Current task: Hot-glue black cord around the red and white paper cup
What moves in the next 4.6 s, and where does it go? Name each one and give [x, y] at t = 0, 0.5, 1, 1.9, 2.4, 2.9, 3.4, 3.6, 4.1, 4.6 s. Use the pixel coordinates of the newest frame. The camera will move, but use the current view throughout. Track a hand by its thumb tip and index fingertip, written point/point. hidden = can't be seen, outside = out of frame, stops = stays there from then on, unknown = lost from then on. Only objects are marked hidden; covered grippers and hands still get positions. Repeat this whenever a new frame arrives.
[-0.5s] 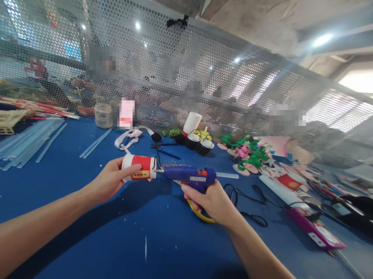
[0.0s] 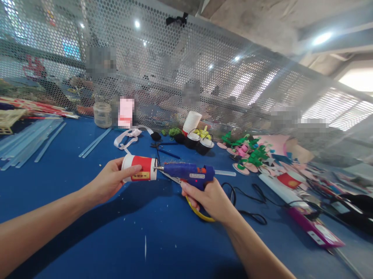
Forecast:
right hand: [181, 183]/[185, 194] [180, 184]/[185, 195] [182, 181]/[185, 193] [180, 185]/[183, 194] [182, 184]/[184, 192] [181, 188]/[184, 194] stops

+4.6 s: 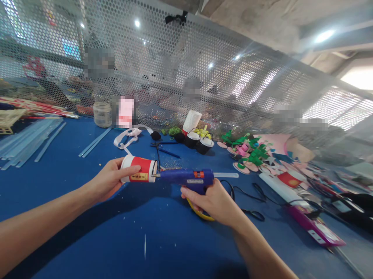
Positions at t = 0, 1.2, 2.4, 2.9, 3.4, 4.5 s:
red and white paper cup: [139, 170] [139, 168] [139, 168] [139, 170] [146, 179] [156, 179]
blue hot glue gun: [188, 178] [186, 180] [185, 180] [189, 176] [189, 167] [191, 165]
black cord: [159, 159] [159, 158] [159, 158] [158, 159] [163, 170] [172, 170]
left hand: [144, 167]/[145, 163] [144, 167]/[144, 164] [144, 167]/[144, 163] [143, 167]/[144, 163] [148, 176]/[152, 180] [166, 176]/[166, 176]
right hand: [181, 189]/[185, 196] [183, 188]/[180, 191] [182, 189]/[183, 193] [181, 186]/[184, 194] [181, 176]/[174, 179] [178, 175]/[175, 177]

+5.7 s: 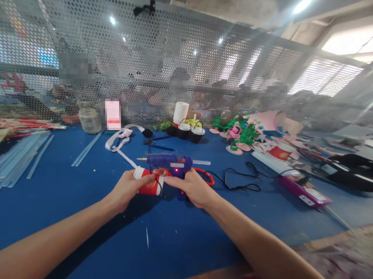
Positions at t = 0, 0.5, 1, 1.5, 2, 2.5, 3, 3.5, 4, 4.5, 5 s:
red and white paper cup: [149, 182] [137, 167] stops
blue hot glue gun: [172, 163] [180, 161] [179, 166] [179, 167] [180, 163] [180, 162] [180, 164] [181, 159] stops
black cord: [157, 181] [147, 162] stops
left hand: [157, 175]/[155, 178] [144, 158]/[142, 160] [142, 156]/[142, 158] [142, 156]/[142, 158] [144, 157]/[141, 159] [145, 158]/[143, 159] [144, 158]/[142, 158] [145, 156]/[143, 157] [142, 155]/[143, 157] stops
right hand: [165, 177]/[158, 168] [172, 172]/[175, 179] [172, 177]/[177, 184] [173, 176]/[180, 184] [173, 173]/[182, 183] [173, 172]/[180, 181] [174, 174]/[182, 183] [173, 168]/[180, 181] stops

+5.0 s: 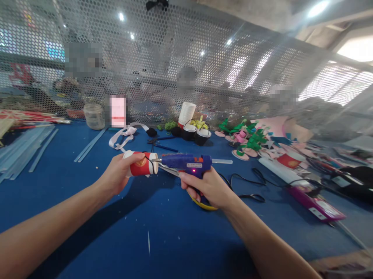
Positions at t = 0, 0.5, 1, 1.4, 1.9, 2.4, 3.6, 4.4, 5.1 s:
red and white paper cup: [141, 164] [142, 163] [143, 162] [141, 162] [140, 161] [142, 160] [137, 177] [138, 180] [139, 181]
black cord: [150, 160] [150, 160] [149, 162] [148, 161] [147, 159] [148, 159] [145, 164] [156, 170] [157, 169]
left hand: [146, 154]/[147, 155] [148, 155]/[146, 155] [149, 157]/[145, 157] [149, 156]/[145, 156] [147, 156]/[144, 154] [147, 158]/[144, 156] [144, 178]/[142, 178] stops
right hand: [178, 173]/[185, 187] [180, 172]/[186, 187] [183, 167]/[187, 183] [182, 170]/[187, 186] [181, 172]/[187, 187] [182, 165]/[184, 178] [150, 160]/[150, 173] [152, 159]/[153, 161] [153, 159]/[157, 164]

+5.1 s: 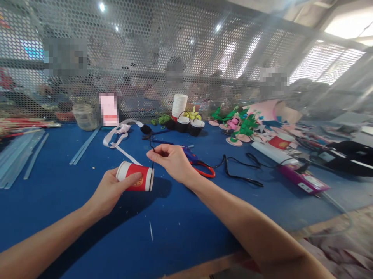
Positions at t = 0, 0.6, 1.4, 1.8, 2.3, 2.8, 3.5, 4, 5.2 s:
red and white paper cup: [136, 177] [134, 176] [134, 175] [133, 176] [132, 176] [132, 176] [126, 171] [127, 172] [132, 173]
black cord: [153, 164] [152, 163] [152, 163] [151, 164] [150, 163] [150, 164] [140, 162] [138, 164] [146, 164]
left hand: [142, 173]/[140, 173] [139, 176]/[137, 172] [139, 175]/[137, 172] [139, 174]/[136, 172] [139, 175]/[136, 171] [139, 173]/[135, 171] [125, 159]/[131, 160] [125, 160]/[130, 160] [134, 166]/[139, 167]
right hand: [147, 154]/[152, 159] [146, 157]/[150, 161] [146, 157]/[148, 162] [145, 159]/[148, 162] [144, 159]/[147, 163] [144, 159]/[148, 156] [138, 172]/[144, 171] [137, 175]/[144, 171] [145, 162]/[151, 170]

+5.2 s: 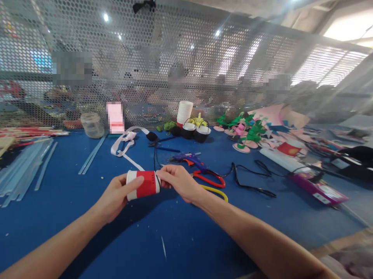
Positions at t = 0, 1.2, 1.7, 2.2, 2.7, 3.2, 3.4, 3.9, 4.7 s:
red and white paper cup: [143, 184] [142, 185] [137, 179] [141, 184] [135, 183] [133, 182] [133, 182] [133, 183] [135, 180]
blue hot glue gun: [191, 160] [191, 160] [186, 160] [177, 168] [173, 179] [171, 187] [172, 185] [171, 187] [174, 181]
black cord: [157, 174] [147, 172] [144, 169] [144, 173] stops
left hand: [146, 177]/[150, 178] [152, 185]/[149, 182] [146, 175]/[146, 173] [148, 181]/[149, 179] [142, 178]/[144, 177] [142, 178]/[144, 179] [142, 178]/[145, 178] [142, 178]/[145, 179] [144, 177]/[140, 177]
right hand: [156, 172]/[162, 181] [180, 157]/[181, 158] [193, 167]/[194, 166] [176, 179]/[175, 179] [174, 188]/[179, 193] [175, 190]/[175, 194] [175, 190]/[176, 192] [176, 190]/[177, 195] [176, 186]/[180, 189]

